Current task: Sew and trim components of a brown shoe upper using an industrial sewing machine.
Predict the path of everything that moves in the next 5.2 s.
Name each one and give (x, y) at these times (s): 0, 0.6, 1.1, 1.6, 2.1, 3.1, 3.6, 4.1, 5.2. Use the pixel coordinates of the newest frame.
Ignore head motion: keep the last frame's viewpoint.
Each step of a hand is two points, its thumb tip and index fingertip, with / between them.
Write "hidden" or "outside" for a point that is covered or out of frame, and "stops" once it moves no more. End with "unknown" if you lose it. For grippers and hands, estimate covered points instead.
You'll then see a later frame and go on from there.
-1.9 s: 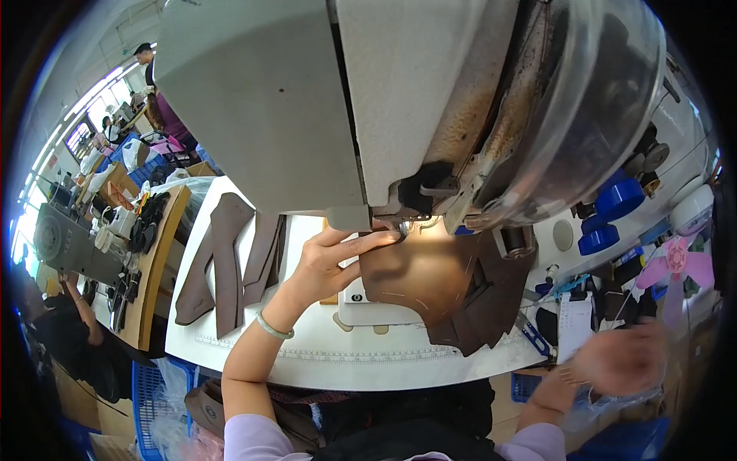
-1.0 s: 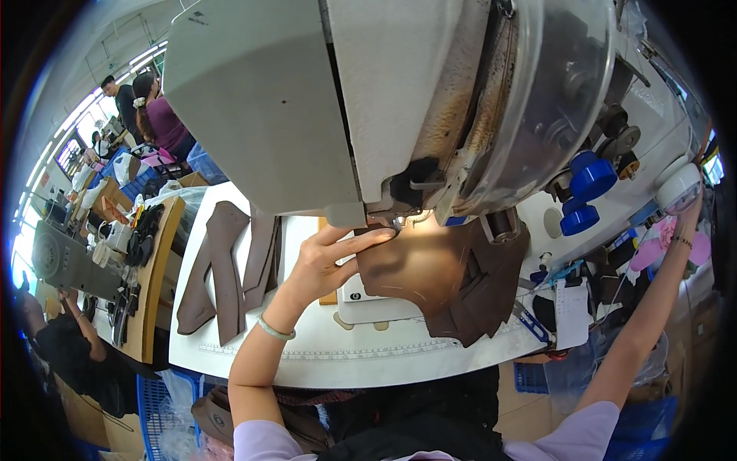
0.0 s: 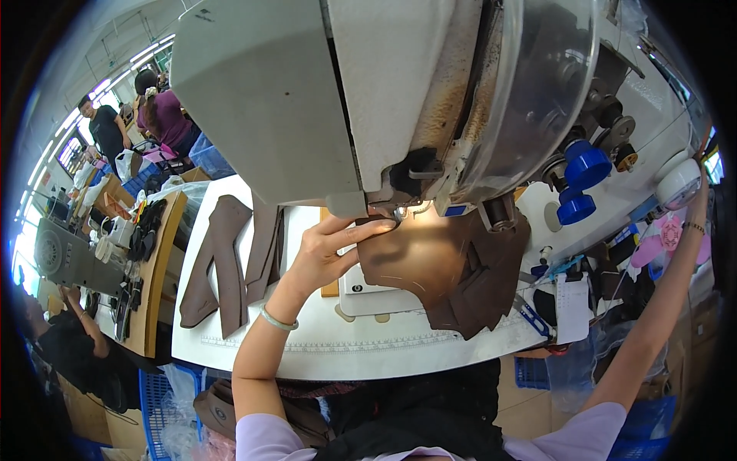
brown leather shoe upper: (415, 251) (409, 255) (407, 249) (407, 251) (409, 252) (406, 256) (406, 254) (405, 251) (409, 237)
left hand: (374, 246)/(386, 223) (367, 248)/(378, 227) (353, 246)/(365, 215) (357, 242)/(372, 221) (349, 249)/(376, 228) (348, 251)/(376, 234) (346, 252)/(376, 232) (351, 245)/(365, 220) (382, 265)/(399, 239)

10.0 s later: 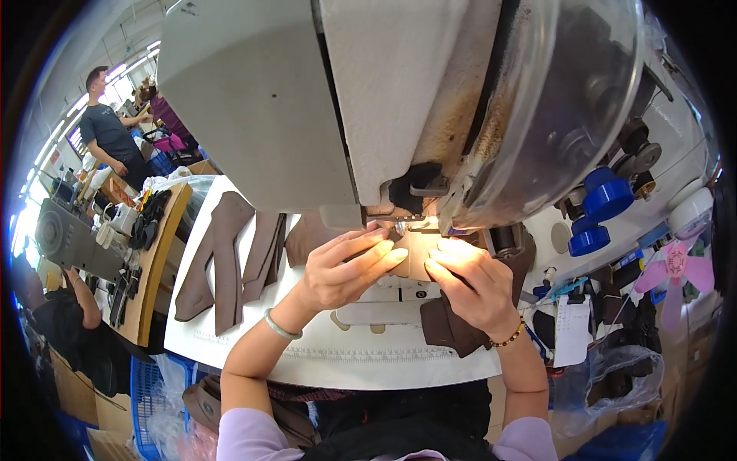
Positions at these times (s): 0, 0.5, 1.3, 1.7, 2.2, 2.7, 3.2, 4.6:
brown leather shoe upper: (410, 244) (408, 237) (412, 241) (412, 238) (412, 238) (414, 237) (411, 231) (404, 223)
left hand: (383, 262)/(394, 251) (380, 260)/(395, 251) (379, 263)/(393, 253) (385, 262)/(393, 248) (387, 259)/(390, 245) (383, 257)/(389, 244) (383, 256)/(385, 234) (383, 256)/(380, 228)
right hand: (440, 273)/(435, 264) (440, 269)/(434, 261) (443, 274)/(432, 263) (441, 270)/(438, 260) (445, 259)/(443, 246) (448, 252)/(449, 237) (448, 244)/(446, 237) (454, 237)/(459, 235)

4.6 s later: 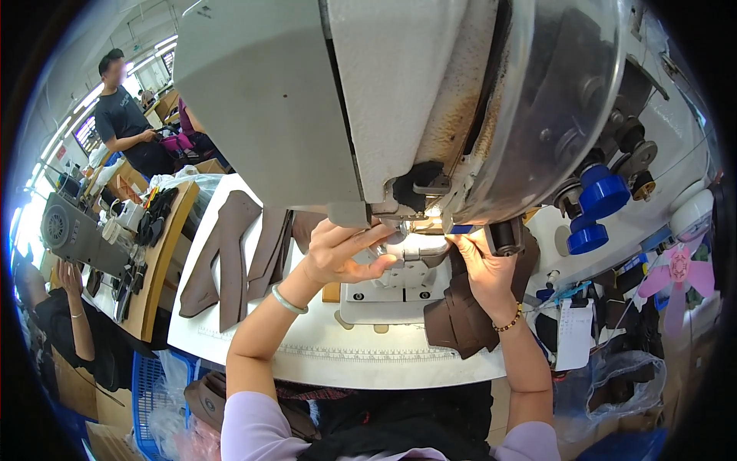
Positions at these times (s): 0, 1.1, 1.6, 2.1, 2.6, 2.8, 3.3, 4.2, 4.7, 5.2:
brown leather shoe upper: (409, 226) (339, 208) (256, 189) (293, 335) (381, 360) (388, 358) (409, 342) (398, 344) (391, 345) (392, 343)
left hand: (388, 258)/(385, 230) (349, 263)/(356, 252) (289, 207)/(288, 183) (289, 375)/(283, 350) (352, 405)/(346, 385) (362, 401)/(359, 382) (328, 362)/(339, 346) (315, 386)/(335, 369) (331, 384)/(348, 374) (338, 379)/(356, 372)
right hand: (458, 240)/(463, 238) (457, 238)/(464, 231) (479, 265)/(480, 259) (357, 381)/(352, 352) (417, 419)/(428, 398) (425, 419)/(437, 397) (451, 383)/(455, 356) (471, 380)/(462, 357) (449, 367)/(435, 362) (439, 367)/(421, 360)

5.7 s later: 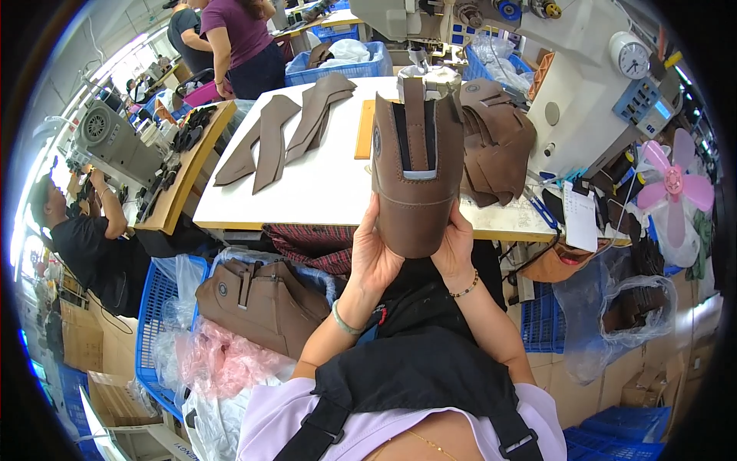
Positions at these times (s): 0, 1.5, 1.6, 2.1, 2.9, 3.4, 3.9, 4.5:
brown leather shoe upper: (417, 173) (413, 218) (411, 215) (389, 202) (236, 284) (284, 294) stops
brown leather upper panel with round badge: (497, 144) (497, 144) (497, 144) (497, 144) (497, 144) (497, 144) (497, 144) (487, 165)
left hand: (369, 197)/(387, 184) (398, 251)/(404, 220) (395, 249)/(402, 217) (411, 324)/(403, 307) (183, 298)/(190, 281) (236, 198)/(231, 208) (273, 139)/(260, 129) (270, 107)/(260, 103)
right hand: (455, 199)/(442, 183) (417, 251)/(417, 223) (416, 250)/(414, 222) (429, 244)/(431, 213) (395, 234)/(373, 212) (464, 172)/(455, 171) (525, 124)/(525, 115) (472, 107)/(484, 85)

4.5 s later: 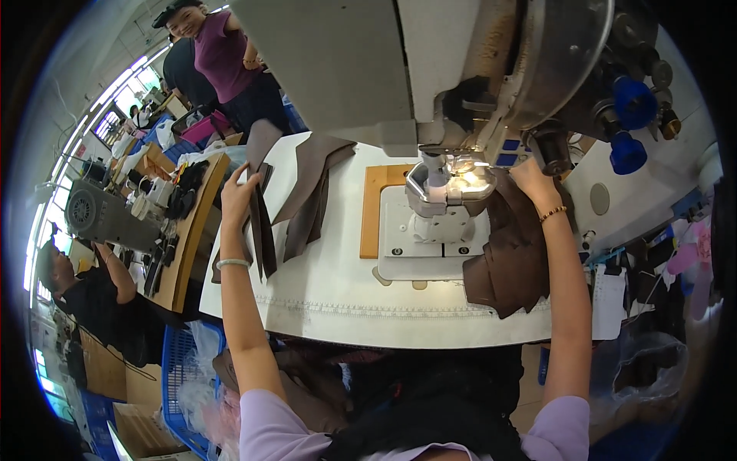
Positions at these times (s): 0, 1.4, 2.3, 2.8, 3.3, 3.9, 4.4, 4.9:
brown leather upper panel with round badge: (516, 236) (491, 261) (493, 269) (496, 265) (496, 251) (494, 239) (505, 247) (495, 247)
long curved brown leather strip: (258, 196) (382, 258) (420, 263) (430, 261) (437, 270) (438, 258) (449, 284) (441, 270)
left hand: (260, 177)/(250, 167) (392, 223)/(381, 174) (402, 193)/(405, 180) (421, 184)/(405, 183) (429, 182)/(423, 166) (421, 203)/(399, 166) (414, 276)/(455, 204) (419, 260)/(452, 207)
right hand: (500, 160)/(514, 130) (487, 214)/(493, 204) (500, 214)/(501, 222) (490, 220)/(486, 201) (499, 212)/(491, 195) (495, 204)/(492, 187) (502, 199)/(496, 187) (492, 203)/(489, 192)

